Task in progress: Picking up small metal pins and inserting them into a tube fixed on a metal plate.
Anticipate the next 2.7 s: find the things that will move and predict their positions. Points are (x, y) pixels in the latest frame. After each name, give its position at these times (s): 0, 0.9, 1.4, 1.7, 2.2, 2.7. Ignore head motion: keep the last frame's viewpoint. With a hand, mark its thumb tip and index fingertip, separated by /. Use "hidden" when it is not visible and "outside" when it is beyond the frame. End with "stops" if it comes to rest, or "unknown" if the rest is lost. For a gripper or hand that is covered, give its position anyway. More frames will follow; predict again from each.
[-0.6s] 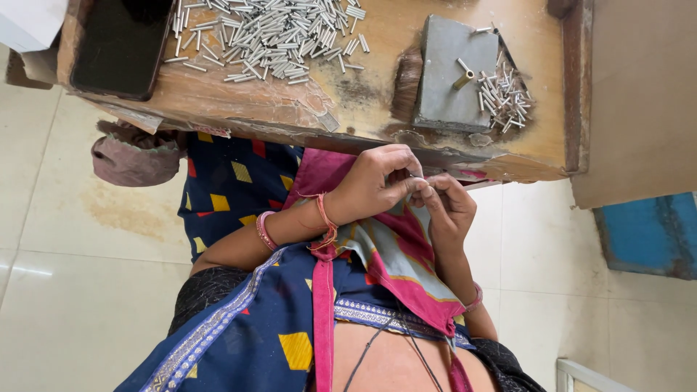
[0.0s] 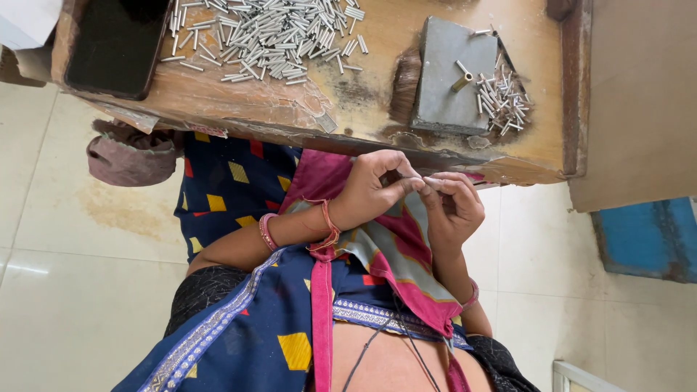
small metal pin: (431, 181) (430, 183) (431, 181) (430, 180) (431, 181) (418, 172)
left hand: (420, 183)/(412, 182) (422, 183)/(412, 187) (422, 185)/(415, 182) (423, 185)/(413, 185) (422, 180)/(407, 187) (408, 166)/(400, 174)
right hand: (423, 183)/(429, 184) (428, 186)/(433, 185) (428, 184)/(433, 183) (427, 184)/(431, 183) (424, 183)/(430, 183) (399, 195)/(418, 169)

